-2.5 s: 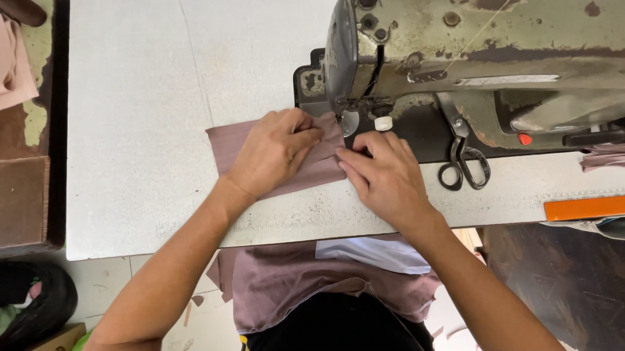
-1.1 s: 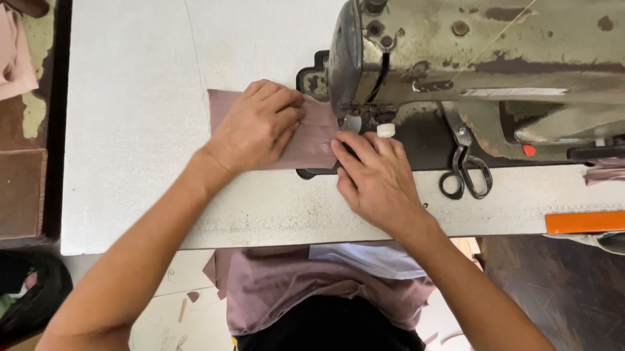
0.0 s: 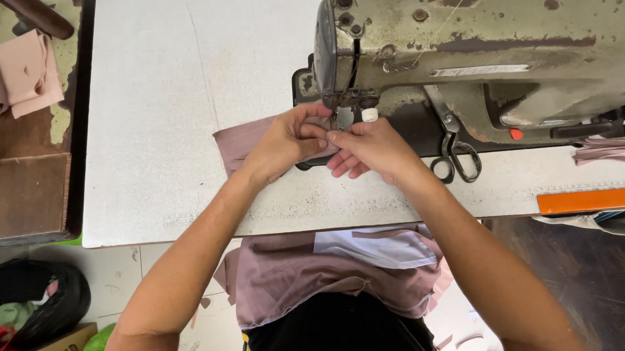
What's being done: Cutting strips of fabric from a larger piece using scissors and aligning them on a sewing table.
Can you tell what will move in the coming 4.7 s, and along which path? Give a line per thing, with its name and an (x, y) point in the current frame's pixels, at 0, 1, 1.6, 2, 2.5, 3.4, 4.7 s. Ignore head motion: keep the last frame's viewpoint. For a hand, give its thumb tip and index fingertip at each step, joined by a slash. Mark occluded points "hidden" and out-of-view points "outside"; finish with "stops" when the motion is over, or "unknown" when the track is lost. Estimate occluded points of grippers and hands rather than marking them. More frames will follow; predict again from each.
mauve fabric piece: (269, 141) (270, 121) (273, 122) (271, 123) (270, 129) (269, 123) (266, 119)
left hand: (328, 149)/(332, 113) (330, 141)/(324, 141) (324, 141)/(319, 142) (323, 150)/(315, 151) (310, 161)/(302, 165) (318, 151)/(324, 147) (318, 149)/(305, 142)
right hand: (328, 135)/(332, 149) (336, 141)/(331, 136) (332, 139)/(331, 141) (330, 143)/(332, 145) (333, 147)/(331, 150) (337, 167)/(328, 147) (324, 137)/(327, 138)

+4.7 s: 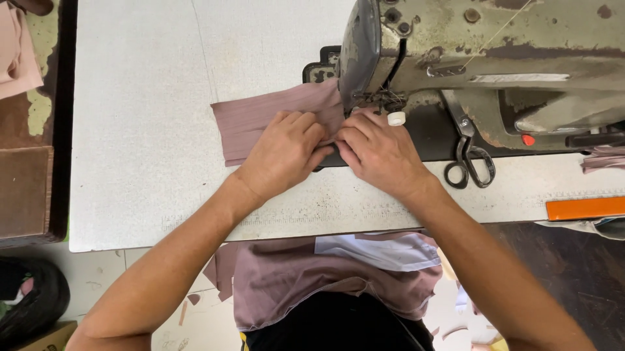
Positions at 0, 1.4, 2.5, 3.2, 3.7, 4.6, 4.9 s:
mauve fabric piece: (276, 117) (282, 107) (282, 119) (291, 145) (295, 152) (300, 129) (303, 124)
left hand: (330, 151)/(317, 142) (326, 143)/(339, 135) (332, 139)/(344, 123) (336, 137)/(341, 111) (342, 142)/(342, 122) (318, 149)/(310, 149) (311, 146)/(308, 144)
right hand: (338, 139)/(341, 139) (331, 178)/(335, 142) (361, 176)/(372, 127) (423, 151)/(448, 110) (441, 148)/(452, 120) (333, 140)/(335, 138) (326, 139)/(332, 146)

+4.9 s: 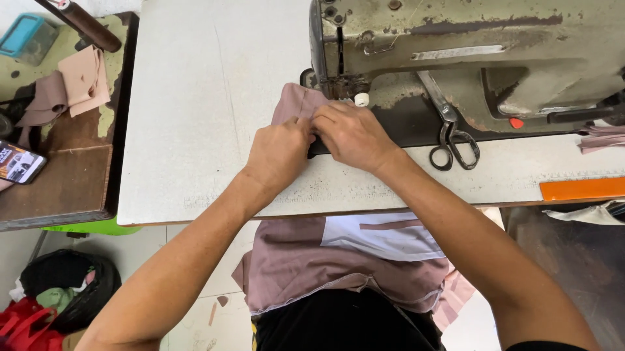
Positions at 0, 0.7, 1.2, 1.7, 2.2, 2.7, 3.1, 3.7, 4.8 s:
mauve fabric piece: (296, 115) (299, 119) (296, 119) (292, 123) (291, 127) (295, 136) (300, 143) (306, 143) (305, 129)
left hand: (305, 134)/(303, 133) (288, 142)/(285, 142) (289, 149)/(280, 148) (285, 149)/(275, 155) (291, 164)/(282, 164) (316, 164)/(307, 166) (332, 152)/(332, 130) (342, 169)/(342, 142) (334, 175)/(341, 161)
right hand: (316, 126)/(321, 132) (310, 133)/(312, 136) (306, 136)/(307, 140) (299, 144)/(301, 145) (302, 147)/(303, 148) (317, 184)/(314, 184) (317, 187)/(317, 187) (335, 190)/(333, 190) (342, 186)/(334, 179)

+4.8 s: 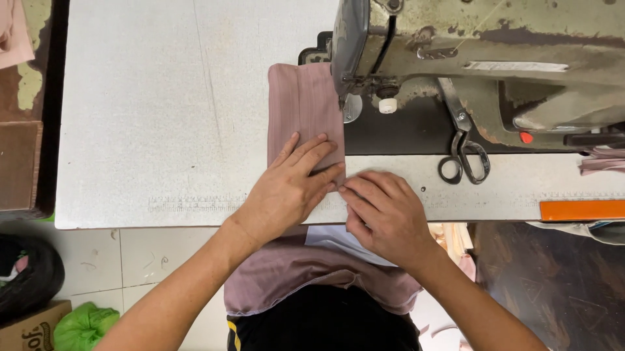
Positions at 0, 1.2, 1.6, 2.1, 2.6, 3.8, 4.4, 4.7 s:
mauve fabric piece: (306, 129) (302, 70) (300, 56) (297, 36) (300, 43) (241, 196) (260, 150) (250, 142)
metal scissors with black handles: (461, 134) (461, 134) (461, 134) (461, 134) (461, 134) (322, 193) (351, 255) (368, 275)
left hand: (335, 185)/(344, 169) (335, 126)/(336, 105) (336, 111)/(337, 90) (334, 81)/(335, 69) (333, 66)/(339, 38) (226, 206)/(203, 179) (228, 167)/(240, 144) (263, 199)/(229, 140)
right hand: (348, 201)/(339, 192) (350, 145)/(340, 132) (351, 138)/(342, 120) unknown

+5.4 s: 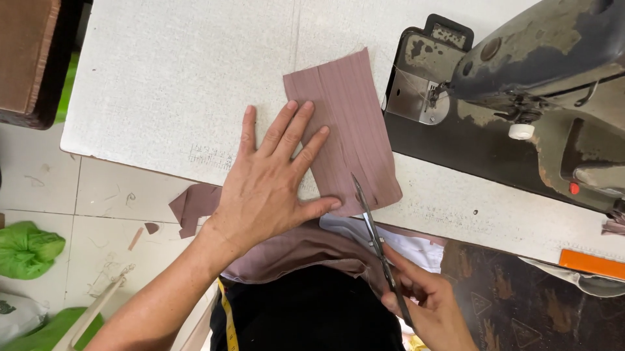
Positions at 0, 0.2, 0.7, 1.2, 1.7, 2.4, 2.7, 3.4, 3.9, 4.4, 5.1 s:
mauve fabric piece: (344, 135) (344, 134) (341, 135) (349, 153) (347, 157) (346, 157) (346, 157) (370, 153) (343, 196) (343, 147) (346, 158)
metal scissors with black handles: (380, 250) (381, 250) (370, 228) (369, 228) (367, 220) (352, 180) (349, 173) (440, 268) (451, 276) (434, 270) (396, 267)
narrow mauve fabric strip: hidden hidden hidden hidden hidden hidden hidden (254, 40) (245, 49) stops
left hand: (343, 205)/(327, 126) (343, 203)/(326, 125) (342, 207)/(323, 124) (339, 185)/(320, 113) (337, 188)/(317, 116) (335, 188)/(315, 118) (336, 186)/(315, 119) (271, 84)/(294, 54) (371, 172)/(337, 174) (341, 127)/(322, 105) (360, 201)/(342, 119)
right hand: (385, 290)/(386, 246) (387, 293)/(389, 251) (375, 272)/(380, 228) (374, 270)/(376, 228) (372, 264)/(376, 224) (356, 226)/(364, 182) (352, 218)/(359, 174) (445, 309)/(443, 265) (450, 305)/(447, 265) (437, 302)/(432, 259) (397, 306)/(405, 261)

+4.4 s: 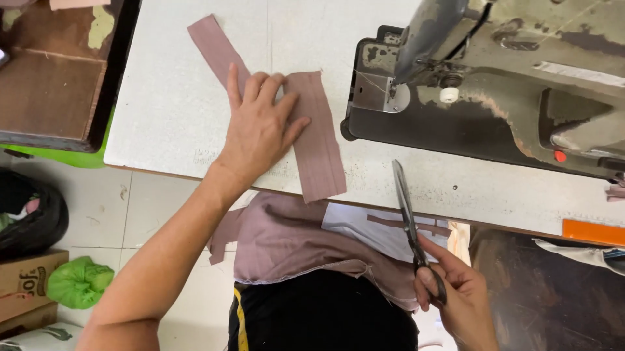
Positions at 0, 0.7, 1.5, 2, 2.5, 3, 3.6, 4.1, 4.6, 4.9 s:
mauve fabric piece: (315, 137) (314, 142) (313, 149) (313, 149) (312, 148) (311, 148) (309, 146) (303, 146) (330, 176) (344, 190)
metal scissors with black handles: (414, 239) (383, 245) (373, 229) (366, 212) (359, 196) (351, 178) (341, 157) (342, 153) (386, 227) (396, 234)
left hand: (309, 118)/(289, 102) (328, 175)/(306, 110) (329, 182)/(307, 119) (330, 184)/(305, 116) (329, 184)/(303, 116) (328, 186)/(303, 116) (327, 185)/(302, 117) (313, 142)/(297, 102) (336, 130)/(341, 127) (367, 158)/(366, 171)
right hand: (422, 270)/(419, 235) (386, 280)/(395, 240) (372, 272)/(383, 225) (362, 253)/(379, 212) (356, 235)/(367, 194) (347, 216)/(358, 176) (337, 193)/(349, 158) (342, 185)/(349, 154) (379, 264)/(399, 277) (381, 279)/(388, 264)

